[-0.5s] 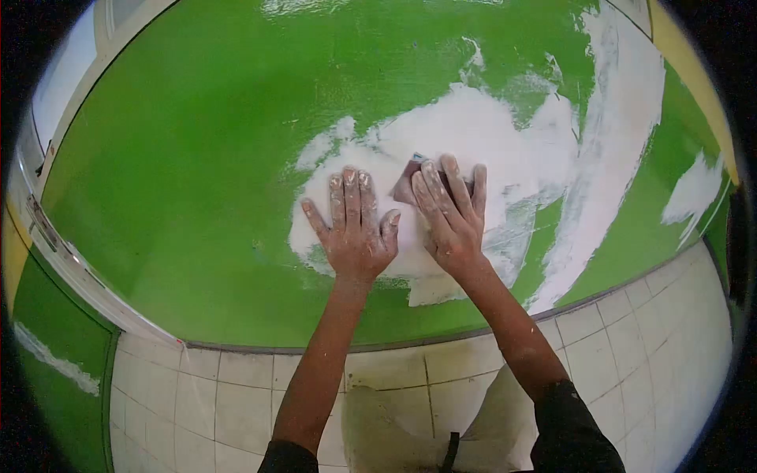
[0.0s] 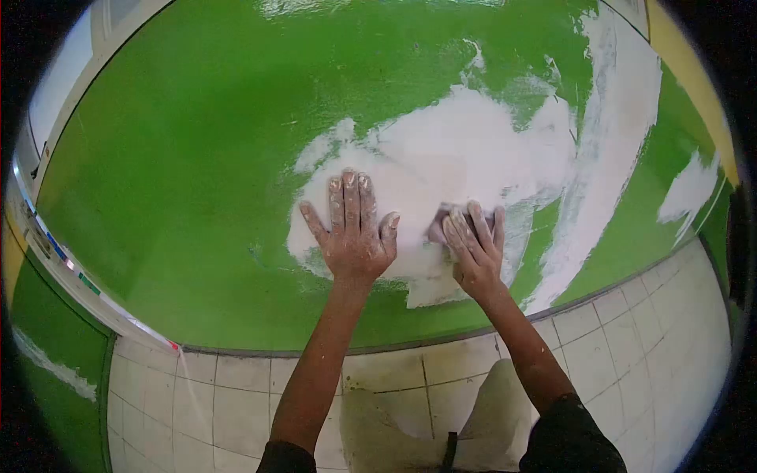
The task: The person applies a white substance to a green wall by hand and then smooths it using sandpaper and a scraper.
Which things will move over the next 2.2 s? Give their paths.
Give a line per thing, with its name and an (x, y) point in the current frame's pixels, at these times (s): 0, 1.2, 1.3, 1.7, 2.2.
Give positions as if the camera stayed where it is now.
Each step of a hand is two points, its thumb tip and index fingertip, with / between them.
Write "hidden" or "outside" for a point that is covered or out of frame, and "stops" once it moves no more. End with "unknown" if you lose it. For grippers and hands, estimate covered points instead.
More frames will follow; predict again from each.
folded gray sandpaper: (454, 226) (479, 242) (531, 201) (489, 306) (497, 376)
right hand: (451, 234)/(440, 211) (489, 238)/(485, 221) (514, 210)/(516, 189) (489, 318)/(483, 301) (507, 370)/(497, 365)

